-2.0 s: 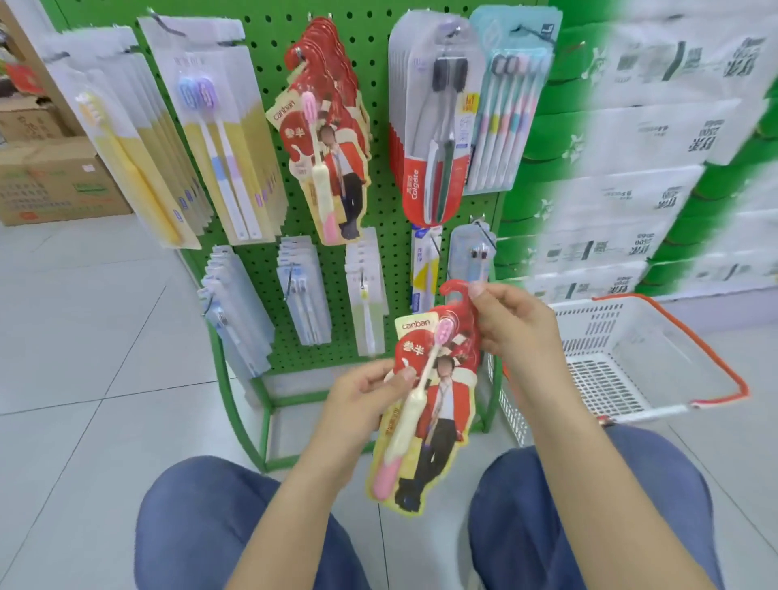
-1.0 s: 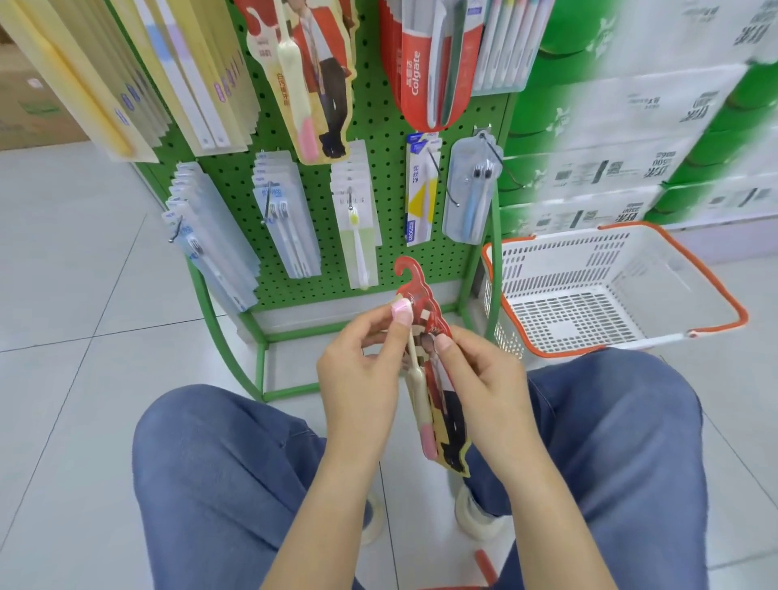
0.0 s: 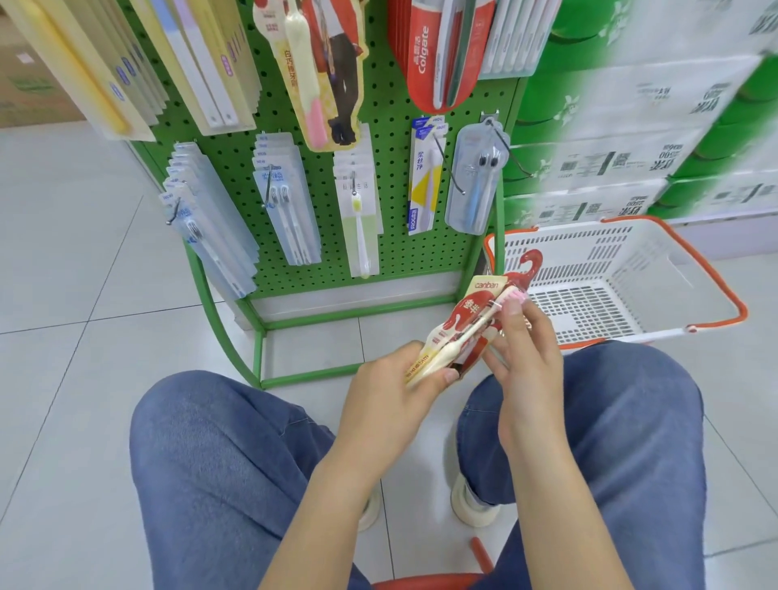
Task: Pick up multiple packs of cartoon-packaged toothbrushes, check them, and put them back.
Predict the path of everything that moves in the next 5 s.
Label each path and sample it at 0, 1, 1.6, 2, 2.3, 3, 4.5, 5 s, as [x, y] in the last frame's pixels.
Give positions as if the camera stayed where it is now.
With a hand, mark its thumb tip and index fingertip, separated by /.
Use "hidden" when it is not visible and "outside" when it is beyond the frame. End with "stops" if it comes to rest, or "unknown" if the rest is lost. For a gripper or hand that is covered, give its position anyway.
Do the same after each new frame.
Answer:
red and yellow cartoon toothbrush pack: [468, 331] [455, 309] [460, 318] [477, 331] [466, 313] [434, 321] [426, 371] [433, 377]
left hand: [453, 364]/[440, 372] [418, 342]/[407, 324] [411, 334]/[416, 325] [462, 418]/[463, 346] [426, 355]/[440, 326] [423, 363]/[406, 328] [412, 359]/[417, 352] [417, 359]/[423, 347]
right hand: [510, 301]/[506, 290] [454, 325]/[437, 323] [460, 323]/[443, 322] [487, 324]/[472, 318] [485, 311]/[470, 305] [462, 333]/[450, 327] [460, 313]/[458, 307] [472, 315]/[483, 330]

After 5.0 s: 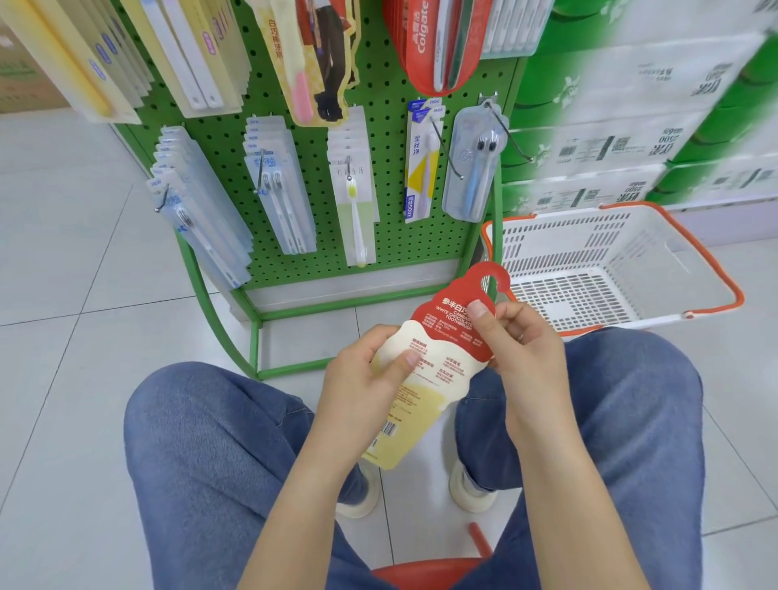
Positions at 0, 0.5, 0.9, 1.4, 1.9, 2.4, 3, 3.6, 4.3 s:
red and yellow cartoon toothbrush pack: [432, 365] [434, 347] [405, 339] [385, 219] outside outside outside outside outside
red and yellow cartoon toothbrush pack: [306, 30] [306, 30] [306, 30] [306, 30] [306, 30] [312, 28] [314, 47] [324, 60] [321, 60]
left hand: [415, 347]/[421, 335] [401, 389]/[415, 303] [414, 366]/[411, 349] [394, 266]/[393, 251] outside outside outside outside outside
right hand: [472, 302]/[483, 318] [488, 305]/[503, 319] [463, 312]/[467, 298] [421, 181]/[414, 160] outside outside outside outside outside

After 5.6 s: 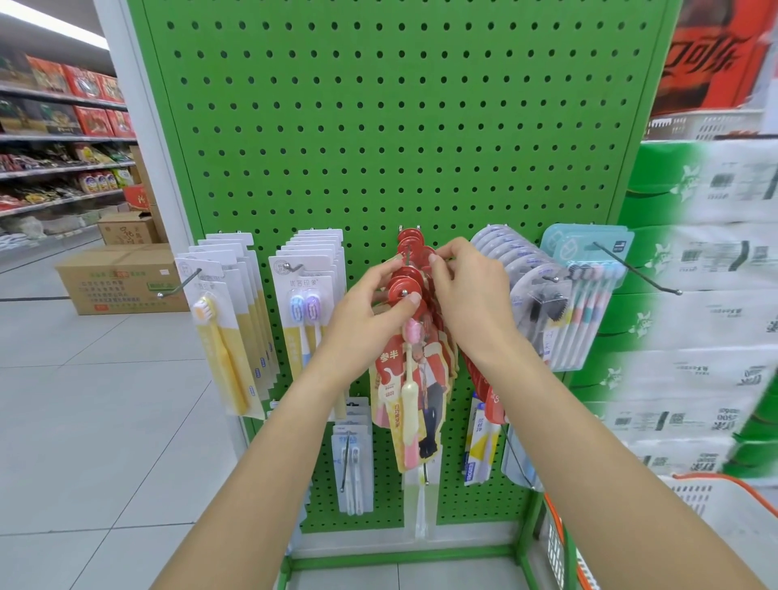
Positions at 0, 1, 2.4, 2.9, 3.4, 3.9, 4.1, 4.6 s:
red and yellow cartoon toothbrush pack: hidden [539, 494] outside outside outside outside outside outside
red and yellow cartoon toothbrush pack: [411, 377] [397, 351] stops
left hand: [417, 293]/[406, 259] [470, 414]/[472, 381] outside outside outside outside outside outside
right hand: [435, 250]/[434, 260] [567, 355]/[561, 361] outside outside outside outside outside outside

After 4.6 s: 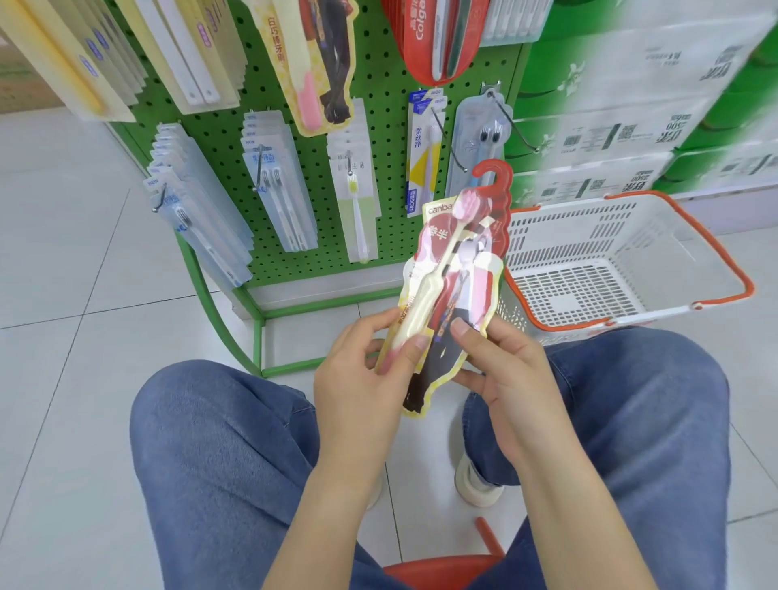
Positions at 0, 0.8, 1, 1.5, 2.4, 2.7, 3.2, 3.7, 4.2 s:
red and yellow cartoon toothbrush pack: [450, 292] [456, 315] [472, 315] [434, 281] [428, 327] [442, 331] [460, 348] [461, 355] [406, 314]
left hand: [423, 332]/[410, 307] [372, 335]/[382, 301] [453, 376]/[441, 307] [426, 332]/[439, 310] [426, 350]/[422, 323] [432, 361]/[430, 337] [443, 380]/[446, 353] [445, 382]/[446, 360] [390, 324]/[401, 311]
right hand: [453, 325]/[437, 312] [465, 324]/[453, 314] [475, 323]/[466, 311] [466, 307]/[469, 287] [449, 328]/[447, 320] [451, 327]/[451, 312] [486, 308]/[474, 310] [488, 304]/[474, 306] [425, 358]/[416, 337]

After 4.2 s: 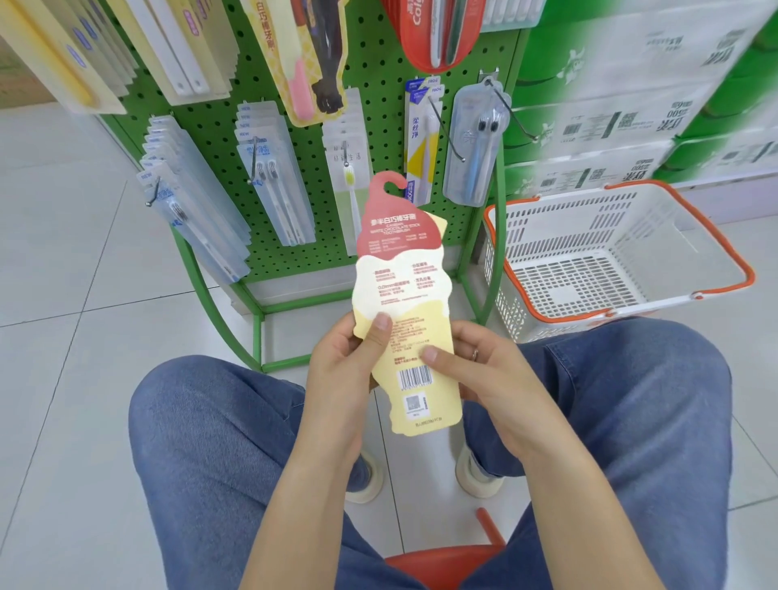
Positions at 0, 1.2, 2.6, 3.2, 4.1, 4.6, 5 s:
red and yellow cartoon toothbrush pack: [405, 307] [399, 283] [420, 312] [392, 192] outside outside outside
red and yellow cartoon toothbrush pack: [298, 24] [298, 24] [298, 24] [298, 24] [298, 24] [301, 8] outside
left hand: [388, 317]/[400, 303] [411, 309]/[420, 284] [408, 318]/[413, 303] [367, 180]/[379, 175] outside outside outside
right hand: [424, 350]/[415, 329] [416, 350]/[420, 303] [450, 305]/[439, 300] [431, 133]/[420, 127] outside outside outside

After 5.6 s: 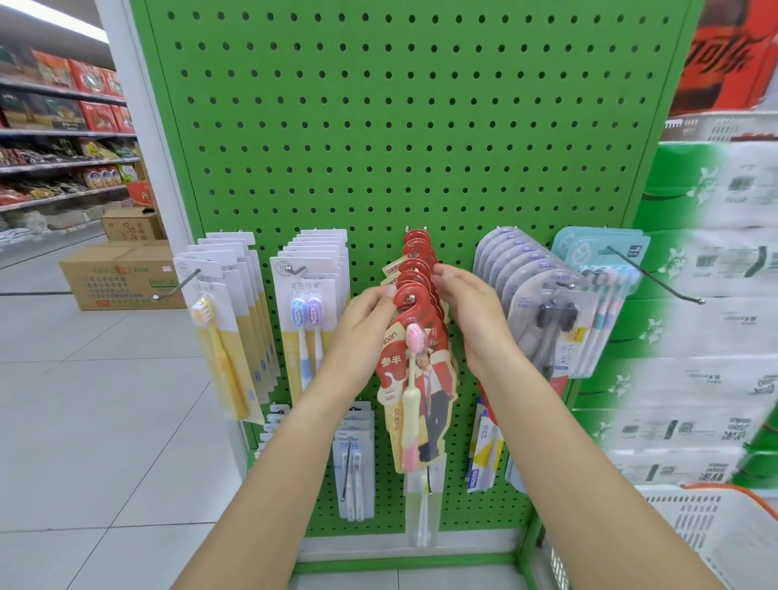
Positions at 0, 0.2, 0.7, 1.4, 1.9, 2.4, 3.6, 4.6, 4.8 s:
red and yellow cartoon toothbrush pack: hidden hidden hidden [487, 340] [518, 529] outside outside outside outside
left hand: [395, 289]/[414, 294] [387, 286]/[407, 272] [382, 264]/[420, 272] [357, 264]/[388, 259] [458, 413]/[464, 390] outside outside outside outside
right hand: [444, 276]/[430, 267] [452, 238]/[440, 219] [415, 239]/[410, 241] [507, 228]/[487, 222] [548, 339]/[545, 332] outside outside outside outside

